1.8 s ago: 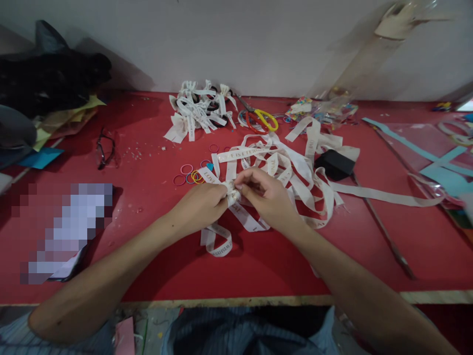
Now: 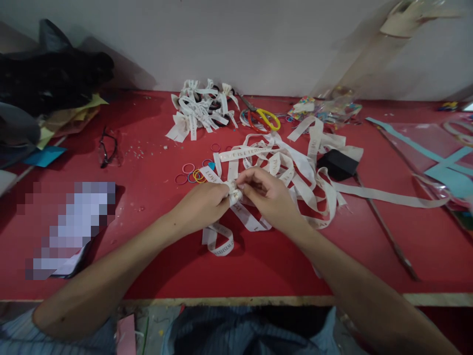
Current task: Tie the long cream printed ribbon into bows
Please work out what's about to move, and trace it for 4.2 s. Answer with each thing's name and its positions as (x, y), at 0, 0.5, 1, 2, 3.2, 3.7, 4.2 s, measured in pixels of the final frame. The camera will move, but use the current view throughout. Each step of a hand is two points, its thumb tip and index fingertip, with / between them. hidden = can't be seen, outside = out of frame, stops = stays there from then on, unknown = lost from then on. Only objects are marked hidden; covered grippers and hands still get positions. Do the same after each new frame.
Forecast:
left hand: (229, 196)/(222, 207) (233, 200)/(224, 208) (239, 197)/(226, 209) (239, 195)/(228, 208) (233, 198)/(230, 204) stops

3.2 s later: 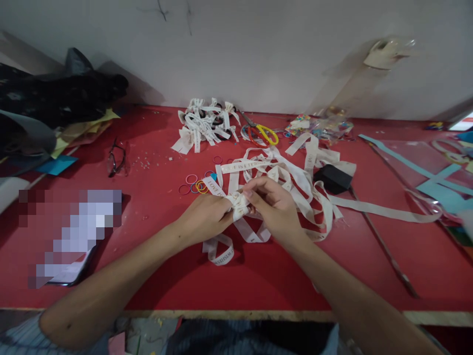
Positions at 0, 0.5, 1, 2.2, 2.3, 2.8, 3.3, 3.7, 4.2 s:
left hand: (234, 208)/(231, 214) (232, 210)/(229, 216) (233, 211)/(225, 217) (233, 215)/(227, 217) (232, 215)/(226, 217) (230, 216)/(226, 218) (233, 218)/(229, 220) (232, 217)/(228, 219) (229, 221)/(226, 222)
right hand: (245, 190)/(244, 192) (245, 191)/(245, 192) (244, 193)/(242, 193) (243, 198)/(237, 197) (243, 198)/(237, 197) (243, 199)/(236, 198) (242, 201)/(234, 200) stops

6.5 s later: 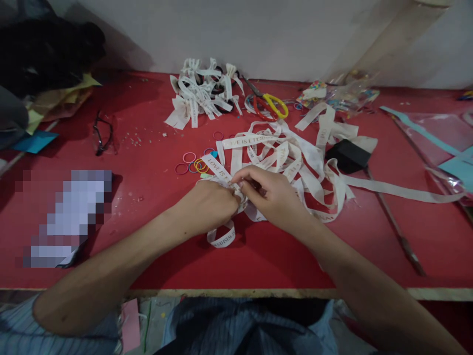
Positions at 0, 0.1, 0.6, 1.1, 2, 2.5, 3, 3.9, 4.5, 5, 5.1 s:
long cream printed ribbon: (239, 196) (238, 196) (244, 194) (243, 194) (241, 194) (242, 196) (240, 200) (228, 180) stops
left hand: (230, 206)/(226, 208) (228, 206)/(224, 208) (238, 197)/(229, 201) (239, 199)/(232, 201) (232, 200)/(226, 204) (232, 200)/(224, 206) (231, 203)/(222, 210) (227, 202)/(221, 209) (228, 203)/(222, 210) stops
right hand: (244, 185)/(233, 185) (243, 184)/(234, 184) (251, 178)/(240, 178) (251, 179)/(240, 179) (250, 181)/(238, 181) (249, 183)/(237, 183) (247, 187)/(231, 189) (245, 190)/(229, 191) (243, 191)/(228, 192) (240, 193)/(227, 193) (240, 193)/(226, 193)

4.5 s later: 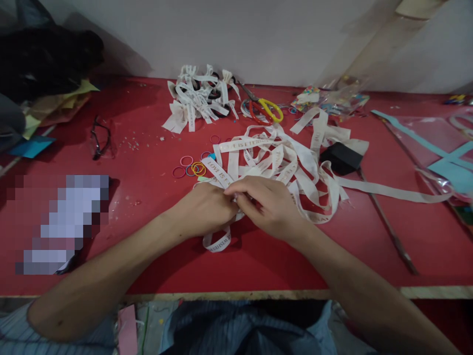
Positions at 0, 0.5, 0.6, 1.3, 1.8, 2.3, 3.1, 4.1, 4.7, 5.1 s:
left hand: (225, 205)/(219, 213) (225, 206)/(221, 216) (225, 206)/(221, 216) (225, 206)/(220, 216) (225, 207)/(222, 215) (225, 207)/(222, 215) (225, 206)/(220, 217) (224, 211)/(220, 220) (222, 211)/(222, 219) (220, 215)/(222, 220)

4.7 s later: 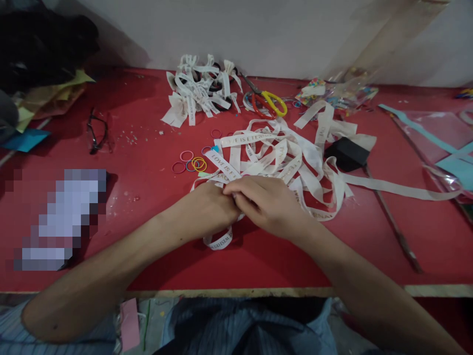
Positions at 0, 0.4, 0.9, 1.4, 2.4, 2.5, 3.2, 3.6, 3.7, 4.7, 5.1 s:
long cream printed ribbon: (228, 175) (228, 174) (228, 173) (228, 173) (228, 173) (228, 172) (228, 173) (230, 170) (231, 170) (244, 194) (244, 179)
left hand: (224, 208)/(224, 216) (221, 211)/(223, 216) (221, 211)/(223, 216) (220, 210)/(223, 216) (221, 210)/(225, 215) (222, 210)/(225, 215) (220, 210)/(222, 215) (228, 204)/(225, 211) (229, 204)/(225, 211) (248, 202)/(236, 211) (231, 184)/(222, 197)
right hand: (237, 194)/(224, 193) (237, 195)/(225, 194) (236, 195)/(225, 194) (236, 196)/(226, 194) (236, 195)/(225, 193) (236, 196)/(225, 193) (237, 194)/(226, 192) (240, 191)/(226, 191) (241, 191)/(227, 191) (253, 175)/(259, 168) (259, 164)/(264, 163)

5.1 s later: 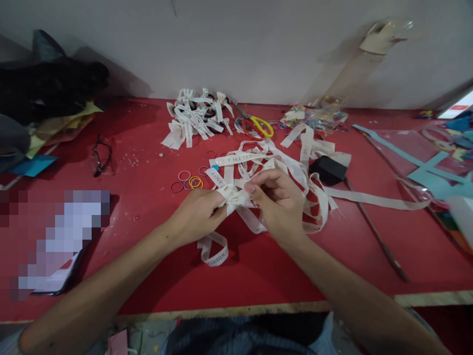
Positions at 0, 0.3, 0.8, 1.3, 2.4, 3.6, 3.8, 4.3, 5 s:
long cream printed ribbon: (235, 198) (236, 201) (222, 195) (223, 190) (230, 204) (230, 196) (227, 192) (230, 195) (233, 196)
left hand: (225, 202)/(217, 214) (233, 206)/(223, 218) (231, 190)/(226, 208) (228, 191)/(223, 206) (241, 209)/(237, 225) (239, 194)/(256, 178) (236, 192)/(250, 176) (239, 193)/(249, 183) (245, 195)/(259, 191)
right hand: (247, 185)/(251, 184) (248, 186)/(251, 186) (236, 207)/(225, 219) (232, 205)/(225, 217) (254, 202)/(256, 215) (244, 199)/(236, 192) (242, 200)/(237, 196) (242, 200)/(236, 201) (244, 201)/(243, 201)

